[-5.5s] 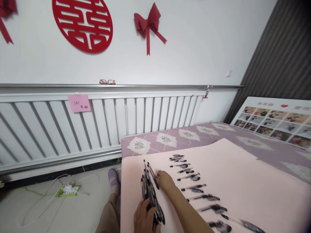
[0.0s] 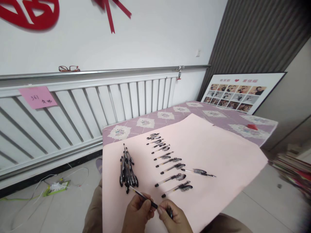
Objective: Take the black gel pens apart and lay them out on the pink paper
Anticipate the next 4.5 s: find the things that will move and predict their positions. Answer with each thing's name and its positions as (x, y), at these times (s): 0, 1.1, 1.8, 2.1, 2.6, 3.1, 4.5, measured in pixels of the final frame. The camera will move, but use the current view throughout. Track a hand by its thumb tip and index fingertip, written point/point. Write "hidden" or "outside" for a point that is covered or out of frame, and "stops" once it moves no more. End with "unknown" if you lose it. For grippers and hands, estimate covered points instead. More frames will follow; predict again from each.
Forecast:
black gel pen: (150, 201) (157, 205) (161, 205) (165, 207) (170, 204) stops
left hand: (150, 198)/(148, 197) (155, 203)/(150, 202) (159, 201)/(160, 205) (166, 214)/(169, 210) (166, 205)/(169, 205) stops
right hand: (158, 206)/(161, 216) (180, 209)/(175, 209) (174, 206)/(171, 209) (176, 208)/(172, 209) (180, 204)/(174, 198) (189, 202)/(183, 198) (184, 205)/(173, 194)

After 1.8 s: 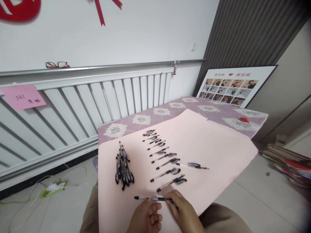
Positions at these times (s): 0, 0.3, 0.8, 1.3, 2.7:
black gel pen: (155, 199) (159, 200) (165, 197) stops
left hand: (154, 195)/(155, 199) (160, 207)/(163, 203) (160, 199)/(164, 198) stops
right hand: (169, 199)/(165, 202) (171, 201)/(167, 202) (174, 197)/(168, 192) (183, 194)/(177, 191) (179, 197)/(168, 188)

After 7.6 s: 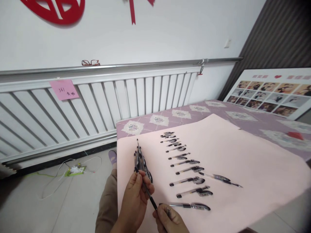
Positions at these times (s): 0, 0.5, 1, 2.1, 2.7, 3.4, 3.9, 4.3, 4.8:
black gel pen: (150, 195) (150, 194) (153, 197) (162, 202) (178, 204) (205, 212) (209, 199) (215, 199) (216, 196)
clear and black pen cap: (168, 213) (170, 214) (172, 214) (180, 220) (205, 220) (235, 221) (234, 198) stops
left hand: (142, 174)/(143, 173) (143, 176)/(143, 176) (145, 178)/(146, 178) (153, 183)/(153, 182) (169, 188)/(165, 192) (200, 216)/(202, 216) (204, 205)/(206, 206) (220, 205)/(220, 196) (223, 197)/(227, 201)
right hand: (157, 204)/(156, 217) (158, 205)/(159, 212) (162, 205)/(161, 215) (170, 212)/(168, 218) (192, 215)/(195, 220) (221, 213)/(225, 222) (223, 193)/(221, 193) (224, 193)/(222, 191) (223, 194)/(220, 193)

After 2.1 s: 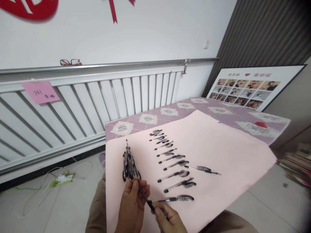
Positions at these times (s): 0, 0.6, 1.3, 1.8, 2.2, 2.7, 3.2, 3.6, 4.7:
black gel pen: (146, 198) (162, 197) (186, 201) (190, 189) (196, 188) (197, 185) (173, 179) (173, 183) (158, 180)
clear and black pen cap: (163, 213) (186, 209) (211, 205) (211, 184) (212, 185) (211, 185) (200, 178) (202, 184) (187, 176)
left hand: (138, 181)/(138, 180) (153, 184)/(150, 188) (182, 206)/(183, 206) (186, 195)/(188, 195) (200, 193)/(200, 184) (202, 185)/(206, 188) (176, 179)/(178, 183) (176, 182)/(178, 186) (161, 179)/(163, 181)
right hand: (154, 206)/(153, 213) (175, 206)/(178, 211) (199, 200)/(203, 207) (201, 182)/(201, 181) (203, 181)/(201, 180) (202, 182)/(200, 182) (198, 175)/(197, 179) (192, 179)/(192, 182) (188, 177)/(186, 173)

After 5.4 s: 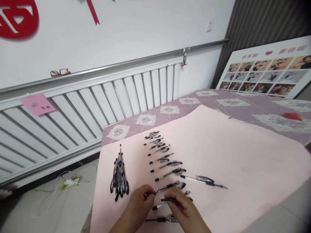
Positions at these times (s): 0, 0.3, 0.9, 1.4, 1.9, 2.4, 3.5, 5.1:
black gel pen: (148, 195) (155, 201) (158, 201) (161, 200) (169, 202) (195, 204) (213, 208) (203, 214)
clear and black pen cap: (171, 201) (165, 200) (166, 197) (168, 197) (176, 200) (204, 203) (222, 201) (215, 200)
left hand: (152, 196)/(155, 197) (156, 200)/(160, 201) (160, 199)/(164, 201) (163, 201)/(166, 202) (170, 203)/(173, 205) (195, 204)/(197, 205) (207, 212)/(214, 207) (178, 196)/(183, 191)
right hand: (170, 201)/(165, 200) (166, 203)/(163, 198) (167, 200)/(165, 187) (169, 201)/(165, 192) (177, 204)/(173, 196) (203, 204)/(200, 200) (223, 201)/(218, 191) (227, 196)/(222, 193)

